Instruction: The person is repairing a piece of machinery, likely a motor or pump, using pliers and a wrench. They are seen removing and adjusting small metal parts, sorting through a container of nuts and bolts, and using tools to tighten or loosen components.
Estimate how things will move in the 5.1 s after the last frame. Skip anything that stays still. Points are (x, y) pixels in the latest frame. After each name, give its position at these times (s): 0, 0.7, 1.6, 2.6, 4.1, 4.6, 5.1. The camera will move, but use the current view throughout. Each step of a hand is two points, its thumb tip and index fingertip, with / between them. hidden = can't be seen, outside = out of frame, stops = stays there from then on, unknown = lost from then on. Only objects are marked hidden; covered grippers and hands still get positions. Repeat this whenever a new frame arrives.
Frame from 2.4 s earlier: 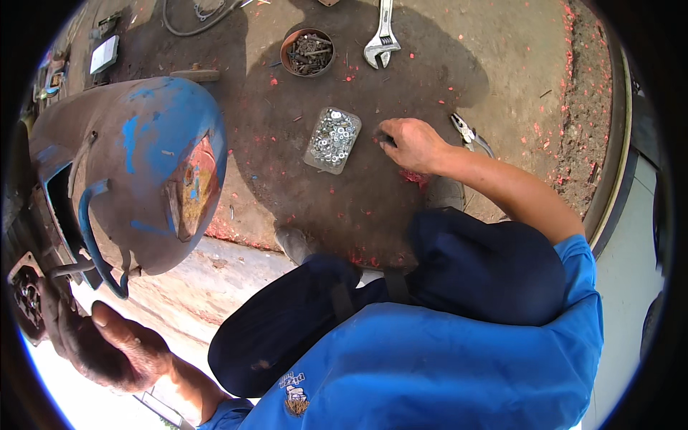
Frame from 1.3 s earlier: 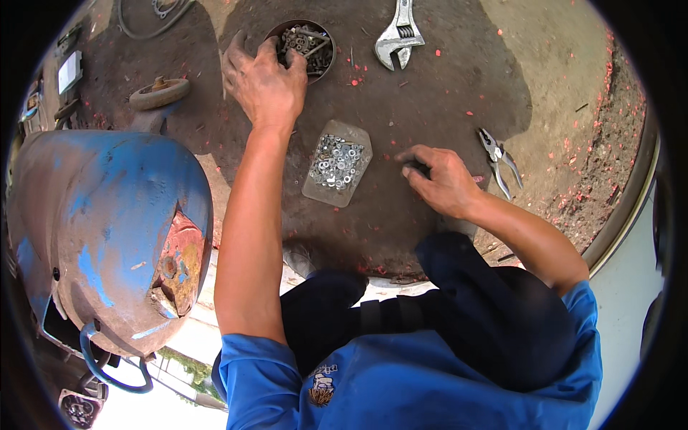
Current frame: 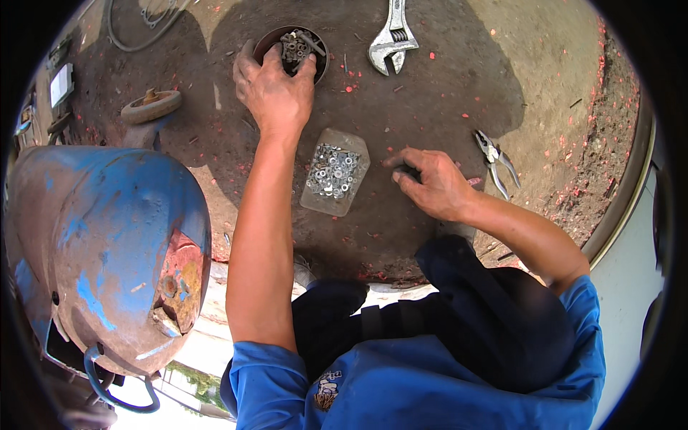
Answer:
clump of nuts and bolts stuck together: (298, 48) (295, 57) (383, 96) (402, 92) (422, 107) (416, 104) (428, 102)
left hand: (310, 63)/(279, 47) (301, 78)/(279, 56) (384, 137)/(349, 100) (358, 141)/(332, 97) (383, 141)/(367, 105) (380, 136)/(359, 104) (345, 112)/(335, 104)
right hand: (398, 176)/(393, 164) (363, 104)/(343, 106) (449, 90)/(383, 67) (479, 105)/(403, 56) (475, 114)/(410, 58) (465, 100)/(417, 63) (459, 104)/(419, 72)

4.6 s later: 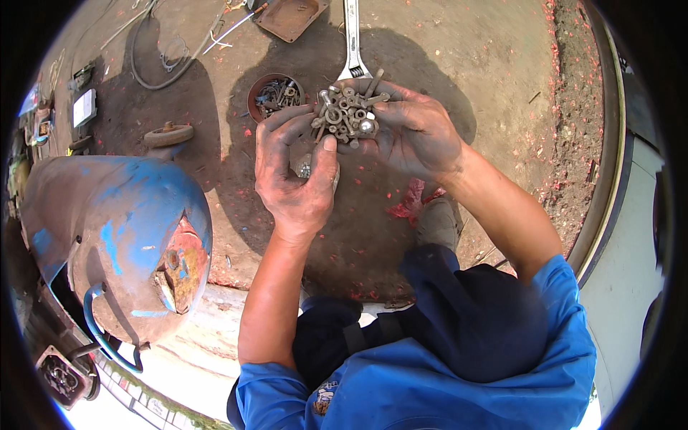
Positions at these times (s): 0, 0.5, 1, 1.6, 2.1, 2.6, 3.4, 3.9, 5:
round brown can of nuts and bolts: (276, 98) (276, 98) (275, 102) (340, 94) (357, 109) (361, 114) (367, 115) (370, 123) (370, 134)
clump of nuts and bolts stuck together: (347, 112) (374, 117) (386, 146) hidden hidden hidden hidden hidden hidden
left hand: (330, 141)/(310, 119) (314, 135)/(306, 129) (275, 114)/(276, 118) (332, 127)/(312, 112) (344, 146)/(348, 125) (346, 147)/(355, 140) (352, 146)/(355, 137) (357, 155)/(359, 147) (379, 164)/(369, 142)
right hand: (385, 102)/(345, 84) (397, 113)/(366, 96) (376, 147)/(380, 130) (366, 121)/(369, 84) (387, 134)/(377, 121) (391, 141)/(378, 109) (400, 141)/(382, 110) (401, 151)/(387, 125) (395, 172)/(382, 130)

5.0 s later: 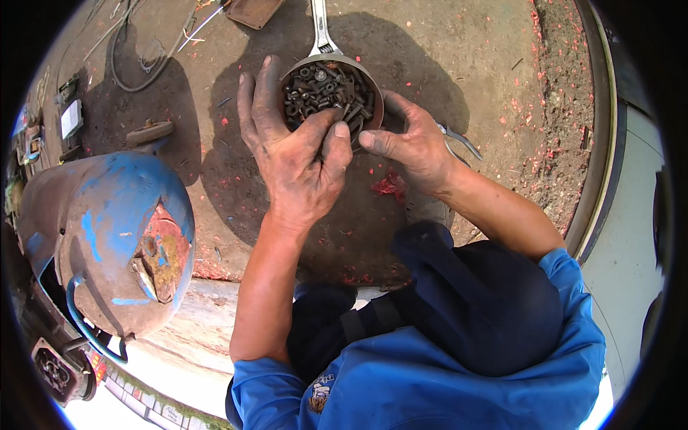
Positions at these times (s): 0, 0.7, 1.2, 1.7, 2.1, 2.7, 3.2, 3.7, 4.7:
left hand: (345, 129)/(335, 109) (316, 113)/(301, 92) (317, 115)/(312, 90) (318, 126)/(318, 101) (313, 123)/(302, 98) (328, 125)/(315, 102) (318, 125)/(308, 112) (321, 119)/(306, 95) (331, 113)/(310, 96)

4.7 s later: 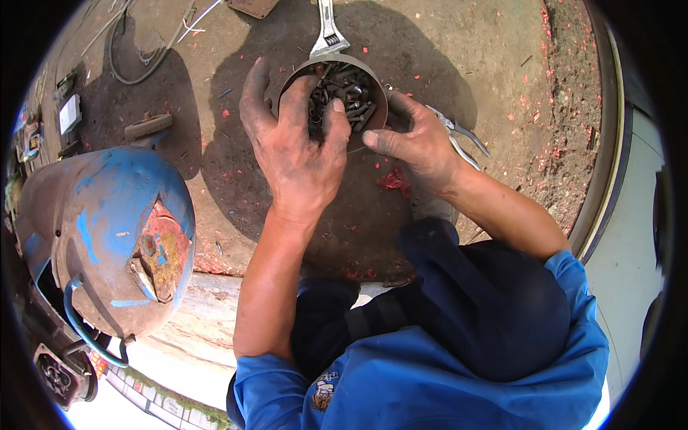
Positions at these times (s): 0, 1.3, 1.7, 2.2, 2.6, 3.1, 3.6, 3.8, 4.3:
small shiny metal socket: hidden (359, 82) (359, 82) (359, 82) (359, 82) (359, 82) (320, 116) (313, 111) (323, 107)
left hand: (340, 105)/(317, 87) (349, 129)/(344, 102) (326, 123)/(316, 102) (330, 117)/(321, 97) (342, 114)/(336, 86) (332, 116)/(319, 89) (321, 126)/(313, 107) (315, 122)/(306, 103) (318, 118)/(316, 106)
right hand: (368, 136)/(359, 96) (375, 135)/(361, 92) (373, 137)/(363, 86) (373, 122)/(364, 89) (367, 131)/(357, 93) (365, 133)/(356, 90) (372, 126)/(359, 87) (370, 128)/(358, 88) (368, 131)/(359, 87)

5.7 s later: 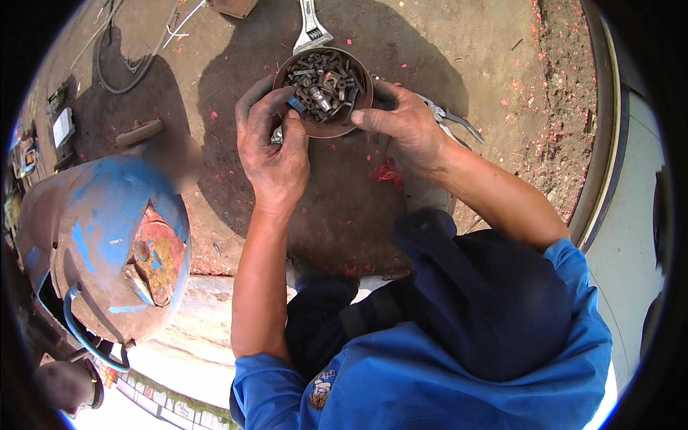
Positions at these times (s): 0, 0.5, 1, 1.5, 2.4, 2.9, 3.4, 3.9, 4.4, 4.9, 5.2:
round brown can of nuts and bolts: (323, 92) (220, 106) (274, 81) stops
clump of nuts and bolts stuck together: hidden (371, 90) (380, 94) (351, 75) (352, 75) (357, 80) (369, 93) (353, 89) (346, 87) stops
left hand: (291, 113)/(285, 88) (214, 125)/(206, 113) (249, 98)/(248, 95) (302, 99)/(296, 78) (354, 116)/(324, 82) (349, 116)/(341, 92) (354, 127)/(341, 100) (347, 123)/(334, 100) (343, 111)/(313, 74) (311, 103)/(308, 75) (325, 110)/(309, 100)
right hand: (357, 117)/(341, 88) (377, 97)/(376, 68) (381, 103)/(378, 75) (374, 82)/(340, 50) (370, 90)/(346, 46) (398, 87)/(352, 50) (422, 100)/(365, 48) (393, 96)/(334, 54) (378, 105)/(341, 49) (374, 84)/(340, 52) (378, 68)/(335, 52)

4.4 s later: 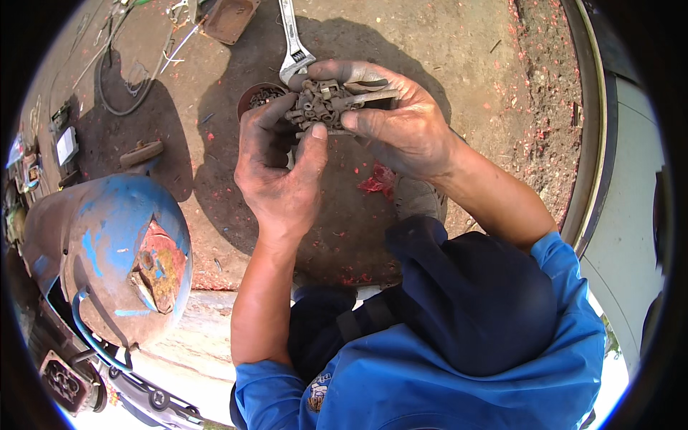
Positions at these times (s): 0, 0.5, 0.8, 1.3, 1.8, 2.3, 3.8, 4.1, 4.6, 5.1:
clump of nuts and bolts stuck together: (321, 105) (317, 100) (319, 101) (334, 110) (325, 121) (319, 117) (339, 108) (339, 122) (338, 111) (342, 110)
left hand: (321, 127)/(292, 96) (293, 122)/(290, 97) (305, 127)/(290, 119) (338, 134)/(302, 100) (312, 130)/(303, 107) (320, 131)/(303, 104) (355, 146)/(320, 111) (341, 141)/(317, 120) (333, 151)/(321, 118) (332, 146)/(327, 137)
right hand: (349, 120)/(315, 72) (344, 102)/(314, 75) (348, 86)/(312, 75) (359, 102)/(316, 74) (344, 131)/(307, 94) (337, 134)/(304, 97) (367, 64)/(322, 79) (373, 61)/(309, 85) (368, 69)/(311, 79) (372, 69)/(314, 73)

